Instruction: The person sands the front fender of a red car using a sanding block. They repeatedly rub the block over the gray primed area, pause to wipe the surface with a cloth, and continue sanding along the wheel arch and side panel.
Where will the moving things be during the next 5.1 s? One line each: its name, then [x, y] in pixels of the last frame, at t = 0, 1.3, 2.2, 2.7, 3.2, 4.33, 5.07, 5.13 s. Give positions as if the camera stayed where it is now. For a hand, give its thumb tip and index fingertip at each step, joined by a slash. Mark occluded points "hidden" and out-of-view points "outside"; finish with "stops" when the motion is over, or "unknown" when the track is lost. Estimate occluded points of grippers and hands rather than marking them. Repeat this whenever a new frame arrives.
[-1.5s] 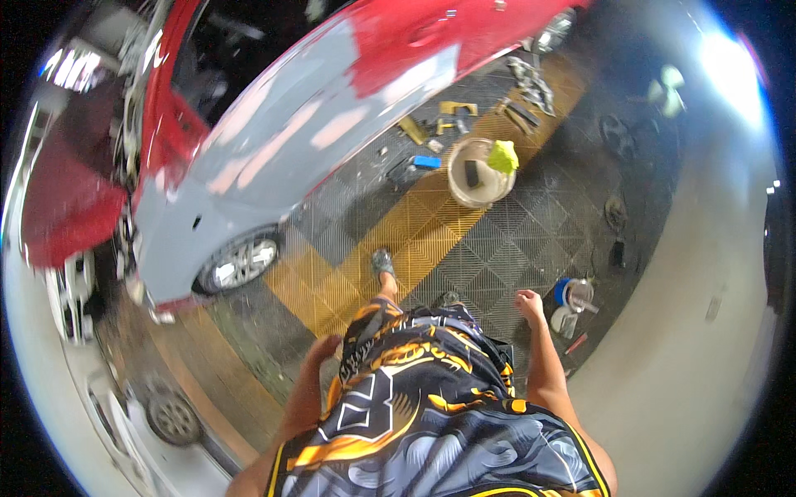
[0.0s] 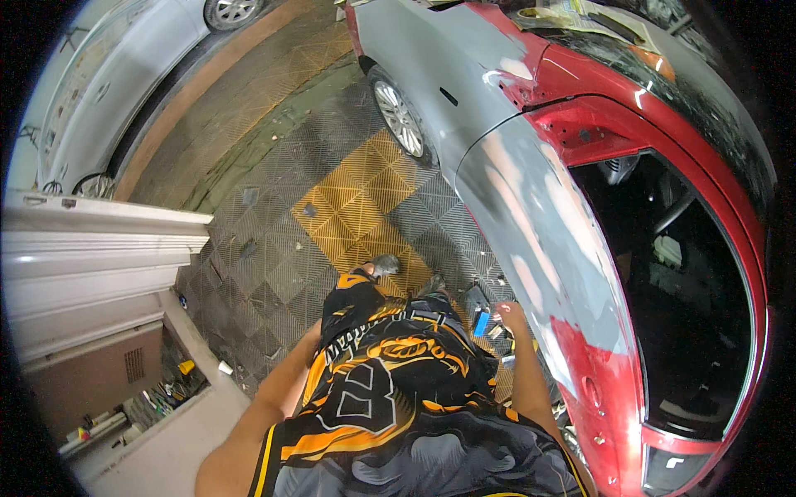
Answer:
gray sandpaper sheet: hidden outside outside outside [331, 49] [294, 49] [316, 101] [319, 116]
smaller gray sandpaper sheet: hidden outside outside outside outside outside [334, 90] [334, 100]
left hand: [346, 318]/[353, 324] [285, 195]/[284, 195] outside outside [327, 25]/[334, 34] outside [333, 90]/[334, 108] [333, 108]/[332, 124]
right hand: [496, 308]/[494, 308] [406, 239]/[404, 238] [407, 206]/[413, 208] [349, 151]/[358, 158] [332, 49]/[357, 53] [297, 38]/[310, 66] [317, 88]/[338, 124] [318, 109]/[337, 144]

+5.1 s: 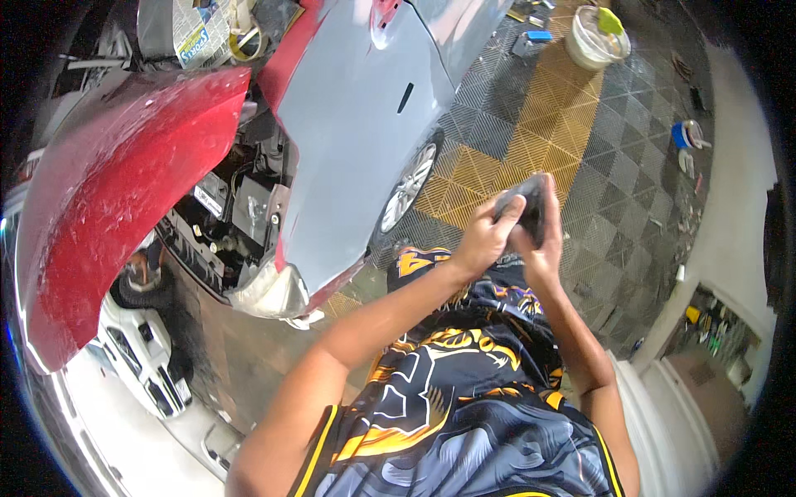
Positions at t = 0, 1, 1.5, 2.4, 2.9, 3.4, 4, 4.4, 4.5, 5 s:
gray sandpaper sheet: [532, 214] [602, 156] [588, 128] [628, 164] [663, 177] [687, 195] [671, 204] [709, 177] [687, 139] [658, 35]
smaller gray sandpaper sheet: [511, 201] [565, 167] [561, 202] [561, 156] [664, 234] [721, 247] [744, 163] [660, 157] [669, 153] [625, 24]
left hand: [520, 199]/[528, 196] [569, 109]/[534, 104] [575, 148]/[570, 145] [570, 112]/[562, 129] [646, 268]/[668, 257] [693, 248]/[718, 241] [737, 171]/[727, 128] [685, 159]/[680, 127] [686, 145]/[689, 121] [644, 24]/[632, 25]
right hand: [523, 221]/[551, 176] [626, 153]/[581, 118] [579, 134]/[596, 96] [662, 151]/[614, 123] [688, 154]/[654, 137] [706, 212]/[669, 151] [690, 194]/[666, 165] [722, 176]/[703, 154] [706, 139]/[685, 128] [670, 59]/[670, 59]

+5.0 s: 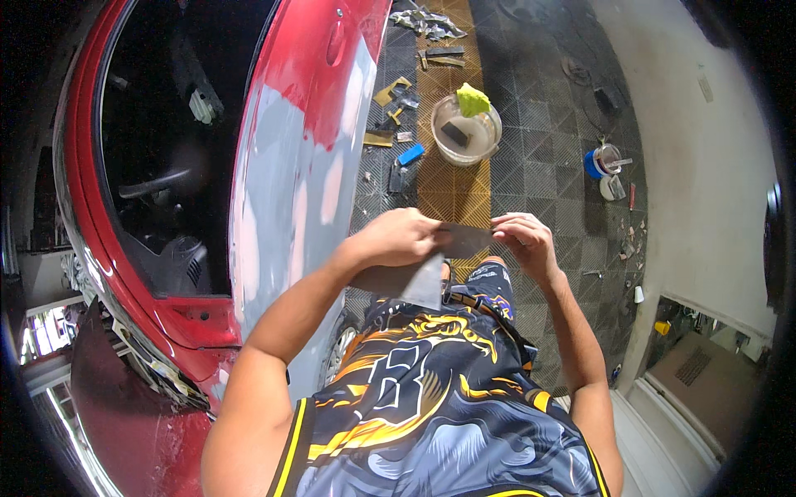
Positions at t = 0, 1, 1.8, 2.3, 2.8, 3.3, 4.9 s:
gray sandpaper sheet: [463, 240] [405, 297] [416, 388] [374, 360] [372, 370] [413, 384] [472, 363]
smaller gray sandpaper sheet: [404, 280] [415, 317] [420, 395] [365, 347] [358, 352] [411, 378] [462, 350]
left hand: [439, 241]/[431, 239] [399, 303]/[399, 319] [402, 377]/[408, 391] [356, 349]/[362, 363] [352, 357]/[359, 371] [404, 375]/[404, 387] [456, 355]/[458, 371]
right hand: [498, 237]/[501, 231] [509, 147]/[511, 148] [291, 135]/[281, 117] [288, 167]/[272, 139] [323, 101]/[303, 85] [502, 203]/[512, 213] [529, 189]/[532, 189]

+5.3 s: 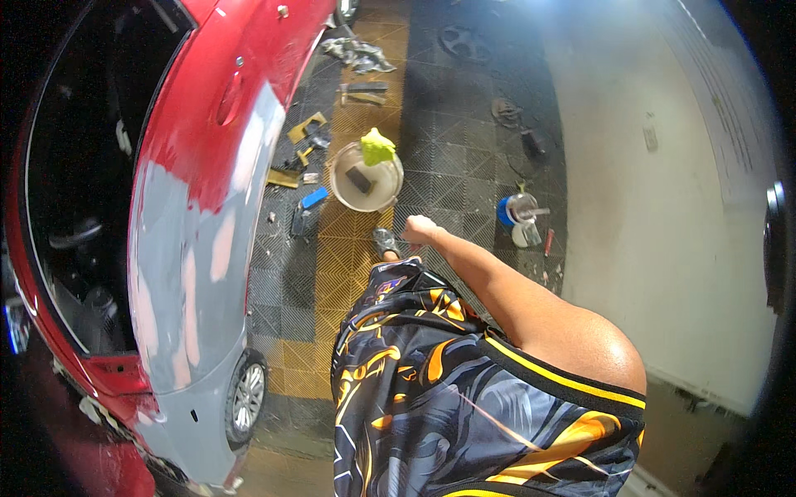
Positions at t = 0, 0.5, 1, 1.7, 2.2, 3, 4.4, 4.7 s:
gray sandpaper sheet: [333, 412] [300, 409] [354, 415] [381, 435] [289, 474] [204, 477] [164, 439] [180, 463]
smaller gray sandpaper sheet: [327, 406] [300, 413] [318, 425] [348, 442] [256, 449] hidden hidden hidden
left hand: [343, 404]/[345, 415] [302, 417]/[303, 423] [346, 417]/[348, 421] [358, 448]/[366, 442] [263, 478]/[266, 470] [194, 483]/[195, 483] [174, 452]/[176, 450] [171, 465]/[172, 465]
right hand: [406, 235]/[413, 243] [450, 299]/[456, 304] [429, 258]/[431, 255] [268, 360]/[260, 355] [257, 450]/[253, 442] [227, 439]/[230, 432] [380, 411]/[386, 412] [385, 405]/[391, 408]

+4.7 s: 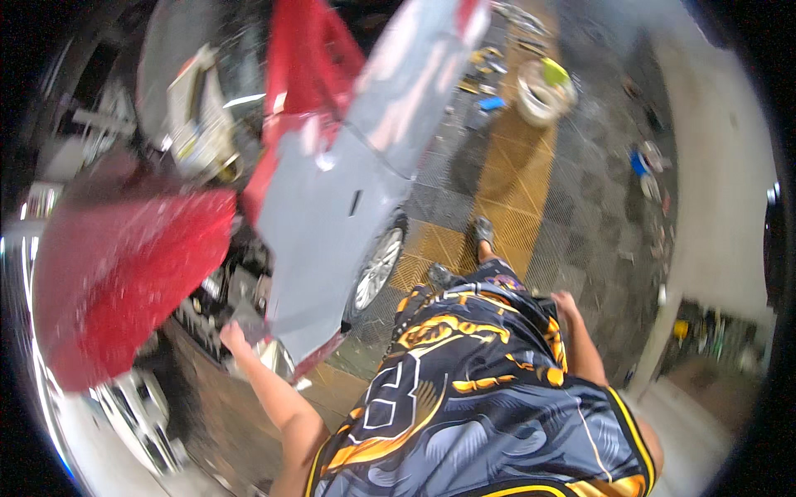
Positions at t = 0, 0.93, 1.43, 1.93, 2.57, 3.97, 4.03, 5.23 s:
gray sandpaper sheet: [249, 326] [414, 252] [397, 263] [460, 259] [572, 161] [627, 109] [625, 113] [621, 128]
blue sanding block: [491, 104] [491, 104] [491, 104] [491, 104] [491, 104] [491, 104] [491, 104] [525, 77]
left hand: [235, 323]/[234, 326] [396, 227]/[397, 234] [398, 254]/[392, 251] [456, 255]/[457, 254] [571, 158]/[567, 155] [616, 107]/[615, 109] [596, 104]/[596, 106] [529, 86]/[519, 75]
right hand: [548, 292]/[550, 300] [551, 315]/[552, 317] [556, 342]/[552, 344] [597, 374]/[593, 375] [608, 341]/[603, 342] [633, 108]/[626, 110] [627, 110]/[624, 114] [623, 128]/[621, 129]

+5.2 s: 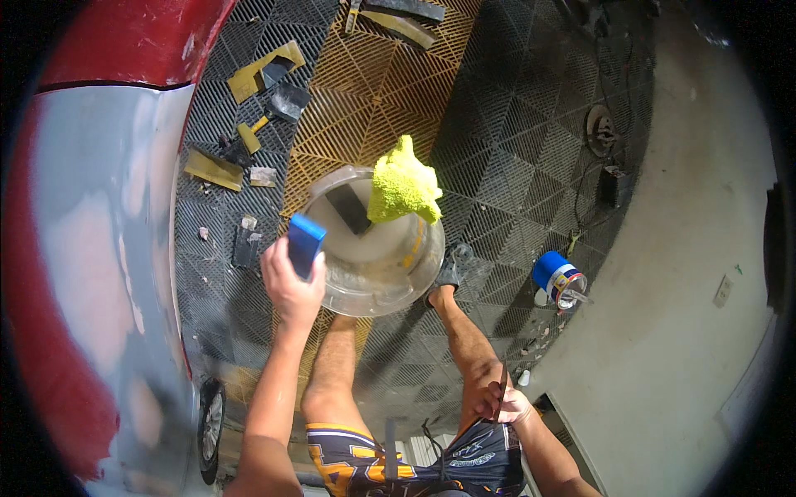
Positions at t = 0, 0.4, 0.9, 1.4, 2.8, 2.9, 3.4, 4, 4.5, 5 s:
gray sandpaper sheet: [501, 391] [527, 391] [522, 352] [632, 231] [659, 100] [654, 99] [657, 147] [621, 156] outside outside
blue sanding block: [303, 245] [355, 215] [384, 243] stops
long dark sanding block: [405, 7] [405, 7] [405, 7] [405, 7] [382, 73] [394, 140] [345, 231] [394, 269] [436, 344] [422, 322]
left hand: [319, 255]/[290, 233] [358, 223]/[340, 214] [324, 222]/[326, 223] [379, 24]/[371, 32] [382, 66]/[368, 87] [389, 139]/[378, 154] [359, 226]/[354, 245] [377, 260]/[394, 263] [416, 338]/[421, 336] [401, 309]/[417, 306]
right hand: [505, 393]/[499, 395] [529, 393]/[523, 398] [532, 354]/[509, 340] [640, 231]/[618, 230] [655, 92]/[656, 99] [649, 93]/[647, 98] [660, 144]/[650, 151] [632, 148]/[610, 144] outside [669, 40]/[655, 27]

